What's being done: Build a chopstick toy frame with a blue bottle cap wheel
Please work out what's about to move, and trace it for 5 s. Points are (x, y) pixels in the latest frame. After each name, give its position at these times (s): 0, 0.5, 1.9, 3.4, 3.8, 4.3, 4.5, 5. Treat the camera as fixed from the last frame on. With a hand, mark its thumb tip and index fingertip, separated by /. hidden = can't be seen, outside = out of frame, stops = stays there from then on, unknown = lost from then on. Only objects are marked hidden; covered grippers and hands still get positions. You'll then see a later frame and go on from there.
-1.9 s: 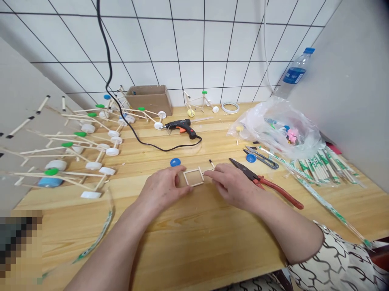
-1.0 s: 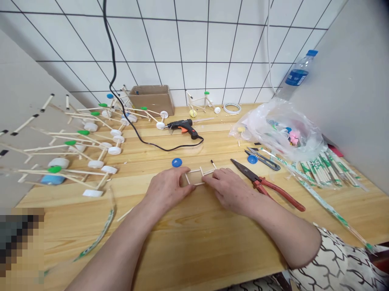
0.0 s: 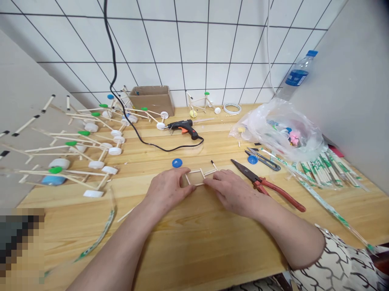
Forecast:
left hand: (193, 184)/(191, 175) (193, 185)/(191, 176) (193, 185)/(190, 175) (186, 182)/(187, 174) (183, 181)/(193, 183) (182, 183)/(190, 187) (181, 184)/(187, 189) (180, 181)/(179, 190)
right hand: (216, 189)/(204, 188) (216, 187)/(206, 186) (216, 188)/(205, 186) (214, 188)/(205, 186) (213, 190)/(203, 188) (214, 189)/(205, 189) (215, 187)/(208, 189) (216, 186)/(213, 189)

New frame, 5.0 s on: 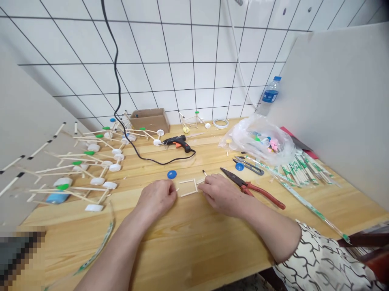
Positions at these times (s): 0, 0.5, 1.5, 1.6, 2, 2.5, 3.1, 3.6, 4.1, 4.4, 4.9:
short chopstick piece: hidden hidden (204, 206) (206, 209) (213, 205) hidden hidden (214, 203) stops
left hand: (175, 190)/(173, 198) (189, 190)/(188, 194) (189, 177)/(185, 180) (191, 179)/(186, 183) (188, 182)/(189, 186) (194, 190)/(190, 194) (198, 189)/(193, 197) (194, 184)/(194, 187) (181, 172)/(184, 177) (181, 174)/(186, 177) (180, 177)/(185, 179)
right hand: (206, 191)/(204, 195) (202, 189)/(201, 187) (214, 198)/(213, 202) (216, 201)/(214, 205) (221, 202)/(222, 206) (212, 203)/(216, 202) (202, 197)/(206, 199) (204, 192)/(208, 196) (216, 175)/(217, 184) (215, 177)/(217, 186) (214, 180)/(216, 187)

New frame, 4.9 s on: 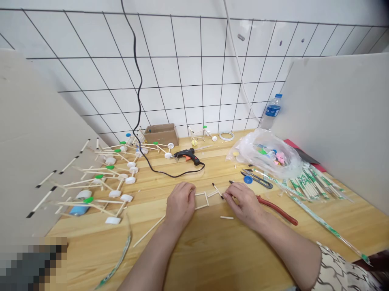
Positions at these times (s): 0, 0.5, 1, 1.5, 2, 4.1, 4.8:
left hand: (192, 191)/(196, 192) (195, 193)/(197, 196) (200, 205)/(200, 203) (206, 204)/(204, 207) (208, 204)/(207, 206) (206, 202)/(206, 199) (208, 202)/(208, 203)
right hand: (225, 194)/(227, 201) (226, 194)/(225, 197) (224, 194)/(224, 198) (222, 195)/(223, 199) (222, 196)/(223, 199) (239, 197)/(231, 193) (226, 205)/(221, 206)

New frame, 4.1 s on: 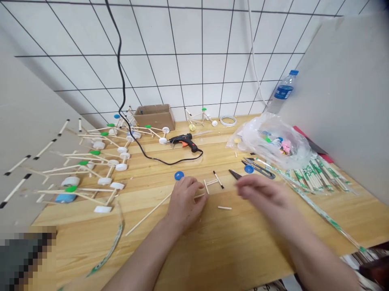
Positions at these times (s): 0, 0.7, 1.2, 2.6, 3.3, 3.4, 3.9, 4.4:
right hand: (240, 190)/(232, 185) (225, 195)/(220, 196) (224, 196)/(220, 196) (224, 197)/(221, 197) (225, 196)/(219, 194) (226, 193)/(220, 192) (225, 194)/(220, 195) (225, 196)/(222, 196)

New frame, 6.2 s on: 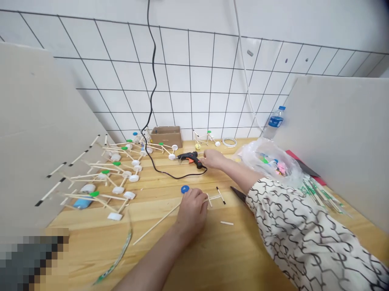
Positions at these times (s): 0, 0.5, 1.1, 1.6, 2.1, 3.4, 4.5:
black hot glue gun: (190, 157) (188, 154) (231, 108) (234, 164) (230, 185) stops
right hand: (201, 160)/(205, 160) (188, 161)/(191, 159) (230, 120)/(231, 123) (236, 173)/(235, 170) (234, 191)/(227, 188) stops

